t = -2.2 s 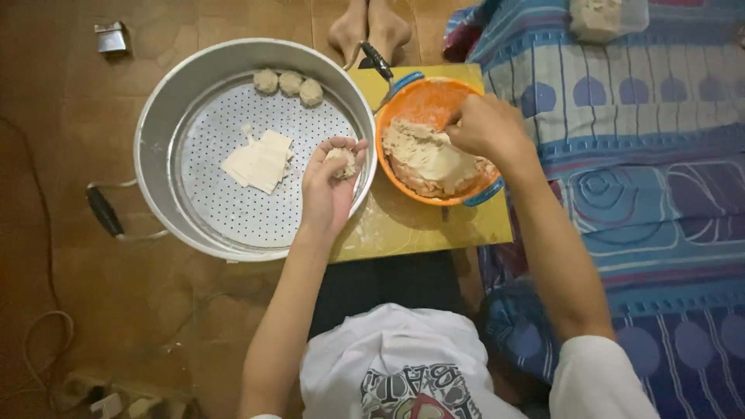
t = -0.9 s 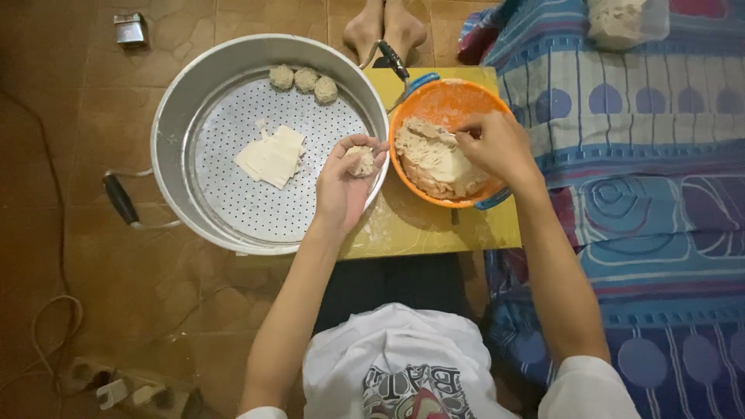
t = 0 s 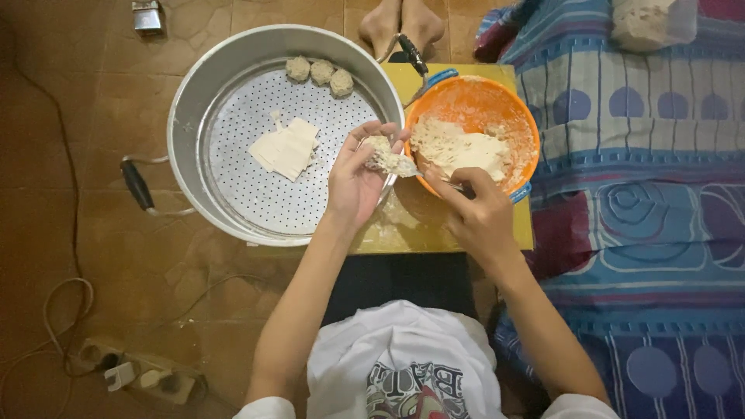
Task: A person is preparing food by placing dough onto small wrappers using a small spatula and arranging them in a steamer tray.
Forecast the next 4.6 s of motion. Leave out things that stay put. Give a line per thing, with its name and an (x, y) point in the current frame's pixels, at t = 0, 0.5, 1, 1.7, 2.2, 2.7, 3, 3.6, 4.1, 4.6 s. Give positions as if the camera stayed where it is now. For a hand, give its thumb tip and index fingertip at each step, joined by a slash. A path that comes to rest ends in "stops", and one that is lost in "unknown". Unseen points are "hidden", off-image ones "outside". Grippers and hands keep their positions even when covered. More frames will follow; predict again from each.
dough dumpling in wrapper: (376, 151) (378, 149) (383, 166) (385, 177) (382, 174) (376, 154) (373, 154) (370, 159) (374, 155) (365, 152)
dough-covered metal fork: (416, 173) (420, 180) (430, 176) (430, 180) (430, 178) (424, 182) (429, 180) (429, 176) (423, 182) (427, 171)
left hand: (370, 145)/(374, 121) (371, 145)/(374, 119) (374, 153)/(395, 142) (352, 138)/(407, 169) (344, 136)/(399, 164) (340, 134)/(380, 133) (346, 134)/(366, 134) (345, 134)/(376, 139) (353, 136)/(365, 124) (346, 148)/(360, 129)
right hand: (455, 199)/(426, 176) (458, 200)/(432, 182) (476, 187)/(444, 179) (478, 188)/(449, 186) (479, 187)/(442, 182) (468, 198)/(438, 188) (466, 196)/(443, 184) (469, 200)/(442, 179) (462, 202)/(435, 186) (463, 196)/(442, 181)

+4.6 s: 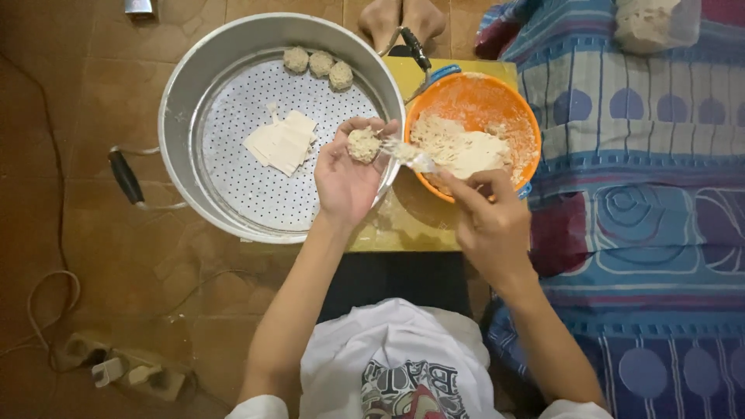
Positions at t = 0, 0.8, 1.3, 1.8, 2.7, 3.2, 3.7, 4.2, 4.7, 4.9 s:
dough-covered metal fork: (427, 165) (414, 179) (413, 177) (415, 166) (417, 176) (442, 165) (465, 128) (454, 127) (462, 114) (424, 136)
left hand: (344, 140)/(358, 120) (349, 132)/(355, 129) (351, 134)/(358, 120) (353, 135)/(361, 112) (347, 127)/(366, 111) (338, 123)/(355, 111) (342, 129)/(358, 124) stops
right hand: (463, 191)/(442, 176) (450, 201)/(422, 183) (451, 201)/(422, 182) (452, 199)/(425, 173) (452, 199)/(425, 180) (473, 194)/(445, 170) (484, 129)/(480, 122) (477, 131)/(465, 126) (488, 127)/(478, 114) (457, 154)/(440, 146)

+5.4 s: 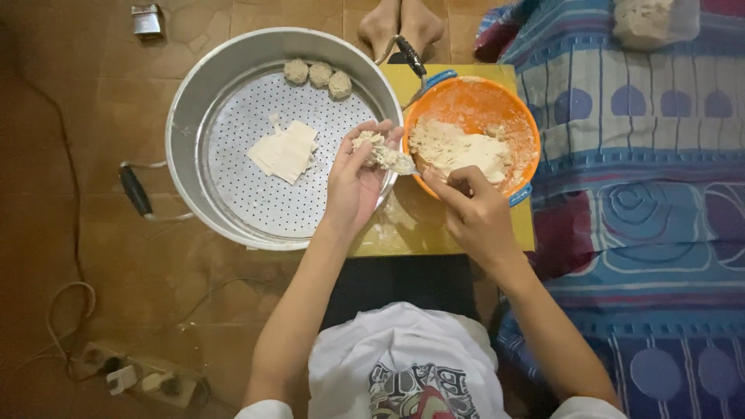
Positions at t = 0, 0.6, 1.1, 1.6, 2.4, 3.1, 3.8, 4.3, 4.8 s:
dough-covered metal fork: (413, 170) (421, 166) (413, 173) (418, 168) (468, 146) (454, 131) (459, 135) (425, 142) (415, 163)
left hand: (366, 141)/(369, 122) (360, 138)/(367, 119) (357, 140)/(366, 119) (350, 136)/(368, 118) (345, 138)/(355, 122) (368, 146)/(358, 125) (378, 147)/(364, 124) (353, 137)/(371, 120) (354, 137)/(363, 121)
right hand: (450, 189)/(423, 176) (450, 186)/(432, 172) (455, 198)/(428, 181) (463, 190)/(431, 173) (489, 168)/(475, 154) (478, 131)/(466, 127) (474, 139)/(467, 137) (459, 166)/(437, 150) (458, 180)/(426, 166)

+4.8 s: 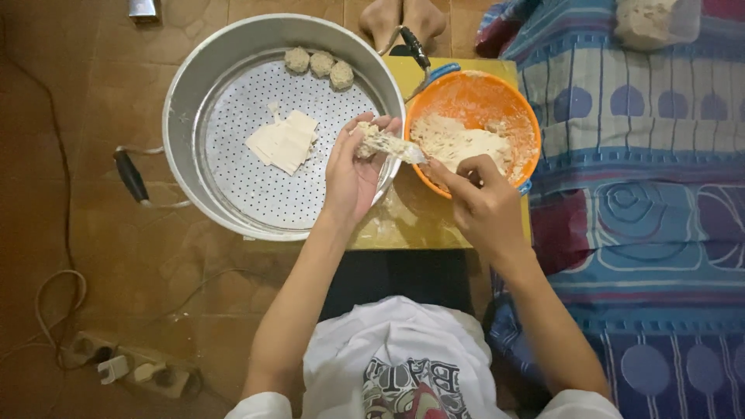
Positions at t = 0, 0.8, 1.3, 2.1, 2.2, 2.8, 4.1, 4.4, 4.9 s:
dough-covered metal fork: (418, 157) (415, 153) (429, 137) (417, 164) (422, 156) (413, 166) (427, 153) (427, 154) (427, 161)
left hand: (356, 130)/(366, 115) (357, 130)/(369, 114) (355, 135)/(372, 117) (345, 127)/(369, 112) (336, 126)/(367, 111) (348, 135)/(356, 114) (353, 142)/(367, 109) stops
right hand: (460, 175)/(429, 160) (460, 174)/(427, 158) (476, 157)/(443, 139) (463, 181)/(428, 165) (465, 175)/(436, 160) (460, 185)/(425, 170) (459, 178)/(437, 159) (459, 179)/(438, 161) (466, 179)/(443, 165)

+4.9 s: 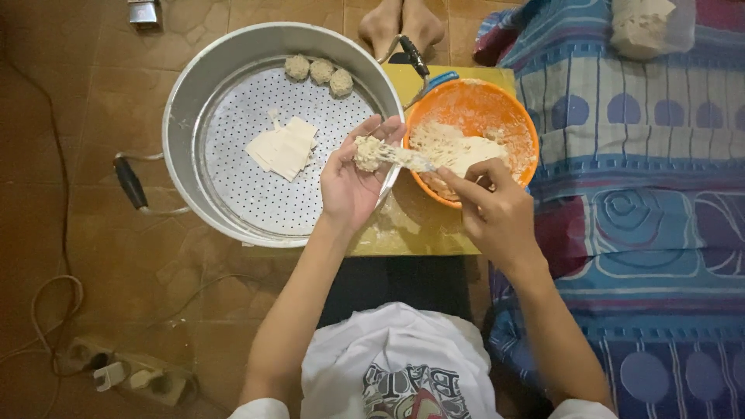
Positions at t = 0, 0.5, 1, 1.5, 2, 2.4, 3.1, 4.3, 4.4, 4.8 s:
dough-covered metal fork: (426, 165) (427, 163) (433, 161) (421, 178) (431, 166) (418, 162) (481, 134) (465, 138) (465, 140) (451, 127)
left hand: (354, 147)/(376, 116) (360, 151)/(384, 117) (360, 150)/(383, 116) (357, 145)/(368, 109) (347, 136)/(371, 125) (353, 132)/(369, 114) (335, 126)/(361, 132) (346, 129)/(371, 134) stops
right hand: (465, 183)/(441, 169) (466, 184)/(442, 168) (472, 183)/(449, 165) (457, 195)/(432, 180) (468, 192)/(446, 172) (456, 184)/(432, 171) (498, 131)/(498, 131) (488, 135)/(479, 141) (488, 138)/(478, 147) (475, 144)/(463, 130)

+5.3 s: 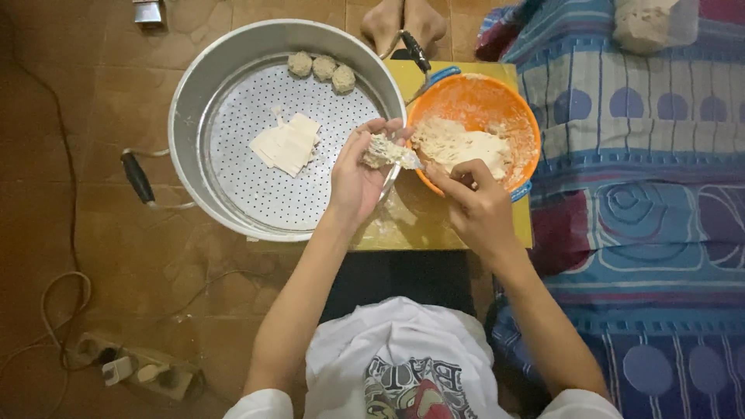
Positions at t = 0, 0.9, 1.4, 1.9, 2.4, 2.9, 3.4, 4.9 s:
dough dumpling in wrapper: (377, 151) (376, 151) (377, 154) (381, 157) (375, 145) (372, 145) (371, 141) (359, 140)
dough-covered metal fork: (417, 164) (427, 163) (429, 164) (433, 156) (417, 172) (424, 163) (405, 173) (406, 172)
left hand: (362, 133)/(380, 121) (363, 135)/(378, 114) (366, 137)/(384, 113) (372, 141)/(391, 109) (361, 133)/(372, 103) (361, 142)/(366, 115) (361, 141)/(365, 113) (351, 140)/(354, 110)
right hand: (454, 182)/(427, 169) (463, 179)/(440, 168) (471, 180)/(443, 168) (480, 170)/(449, 159) (459, 192)/(429, 173) (470, 183)/(437, 165) (445, 190)/(415, 180) (447, 191)/(416, 176)

